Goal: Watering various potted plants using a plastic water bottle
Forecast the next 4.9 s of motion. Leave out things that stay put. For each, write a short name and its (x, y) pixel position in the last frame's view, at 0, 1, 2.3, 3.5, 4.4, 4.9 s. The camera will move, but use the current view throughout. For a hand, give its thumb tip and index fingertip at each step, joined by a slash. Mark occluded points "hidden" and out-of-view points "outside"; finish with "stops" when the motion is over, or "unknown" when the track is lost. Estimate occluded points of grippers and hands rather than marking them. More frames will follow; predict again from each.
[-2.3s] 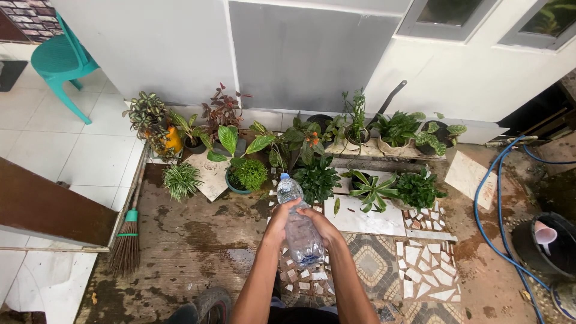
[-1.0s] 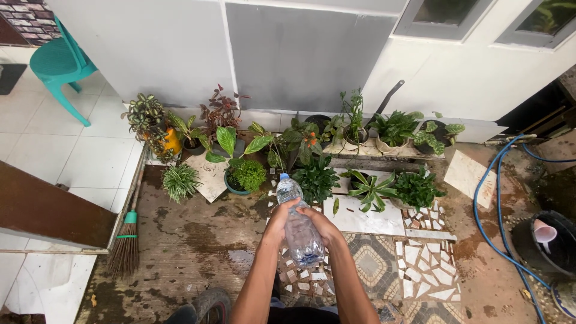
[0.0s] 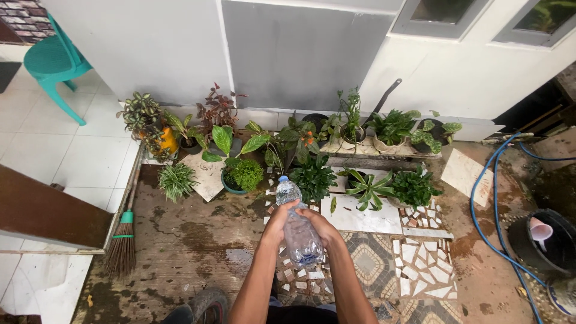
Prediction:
clear plastic water bottle with blue cap: (299, 224) (295, 223) (297, 221) (288, 224) (277, 221) (291, 217)
left hand: (303, 202)/(295, 210) (299, 200)/(294, 208) (307, 198)/(298, 207) (289, 202)/(286, 209) (272, 199)/(272, 207) (297, 194)/(291, 202)
right hand: (294, 211)/(295, 212) (291, 209)/(291, 211) (294, 207)/(295, 210) (287, 209)/(287, 211) (274, 207)/(274, 212) (290, 202)/(289, 205)

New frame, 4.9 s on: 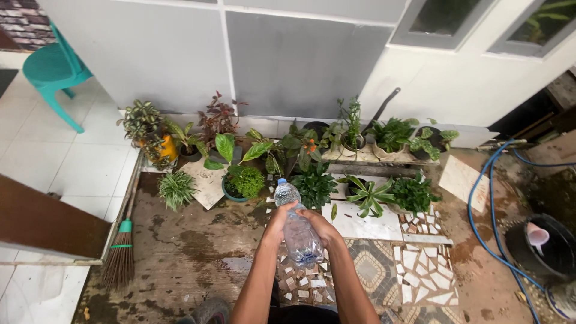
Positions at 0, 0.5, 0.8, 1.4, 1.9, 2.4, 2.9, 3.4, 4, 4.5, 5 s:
clear plastic water bottle with blue cap: (299, 225) (304, 224) (302, 223) (302, 223) (305, 220) (308, 221) (314, 221) (312, 220) (309, 224) (321, 226) (352, 228)
left hand: (305, 202)/(299, 210) (309, 202)/(302, 209) (308, 201)/(300, 209) (309, 202)/(300, 209) (311, 197)/(303, 206) (312, 198)/(304, 206) (318, 197)/(310, 205) (316, 193)/(305, 202) (316, 200)/(303, 209) (331, 201)/(321, 210) (381, 206)/(354, 211)
right hand: (298, 210)/(297, 212) (301, 212)/(300, 213) (300, 209)/(298, 212) (300, 210)/(298, 212) (303, 207)/(301, 209) (307, 209)/(305, 211) (313, 208)/(310, 210) (311, 206)/(308, 208) (309, 210)/(307, 211) (321, 212)/(318, 213) (354, 214)/(349, 215)

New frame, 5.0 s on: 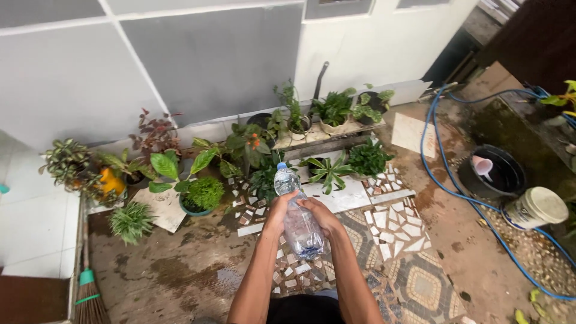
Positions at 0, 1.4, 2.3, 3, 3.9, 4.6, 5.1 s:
clear plastic water bottle with blue cap: (299, 213) (303, 204) (396, 174) (432, 192) (395, 208) (387, 206) (381, 205)
left hand: (316, 186)/(299, 195) (305, 180)/(298, 188) (395, 162)/(369, 152) (447, 176)/(429, 161) (406, 191)/(397, 194) (397, 192)/(391, 193) (385, 191)/(381, 192)
right hand: (297, 200)/(296, 201) (300, 187)/(298, 191) (418, 181)/(408, 155) (428, 215)/(425, 178) (396, 194)/(383, 196) (384, 194)/(376, 193) (381, 194)/(374, 193)

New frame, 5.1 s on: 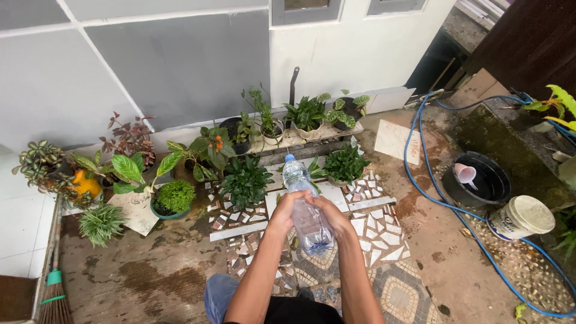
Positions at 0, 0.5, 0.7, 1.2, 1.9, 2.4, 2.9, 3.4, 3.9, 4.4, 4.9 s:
right hand: (305, 195)/(306, 195) (307, 195)/(308, 193) (311, 197)/(312, 196) (310, 198)/(310, 195) (312, 197)/(312, 195) (311, 197)/(311, 195) (313, 198)/(313, 195) (319, 199)/(318, 197) (314, 200)/(313, 198) stops

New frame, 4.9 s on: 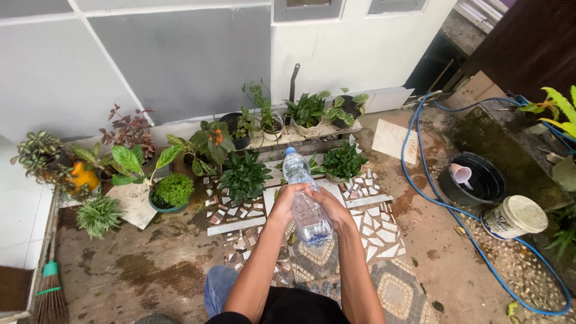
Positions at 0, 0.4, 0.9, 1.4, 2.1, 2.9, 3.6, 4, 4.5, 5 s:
clear plastic water bottle with blue cap: (306, 199) (308, 200) (309, 200) (309, 200) (303, 198) (310, 199) (339, 178) (367, 178) (382, 183) (382, 192)
left hand: (309, 186)/(310, 189) (312, 187)/(311, 189) (311, 187)/(310, 190) (312, 188)/(310, 191) (308, 185)/(306, 187) (315, 185)/(313, 189) (349, 169)/(334, 159) (365, 167)/(365, 157) (398, 197)/(382, 167) (410, 197)/(389, 178)
right hand: (309, 189)/(309, 188) (311, 191)/(311, 189) (314, 192)/(315, 192) (317, 193)/(316, 191) (308, 190)/(308, 188) (320, 192)/(319, 190) (350, 177)/(338, 183) (383, 181)/(362, 186) (388, 190)/(374, 191) (384, 203)/(389, 197)

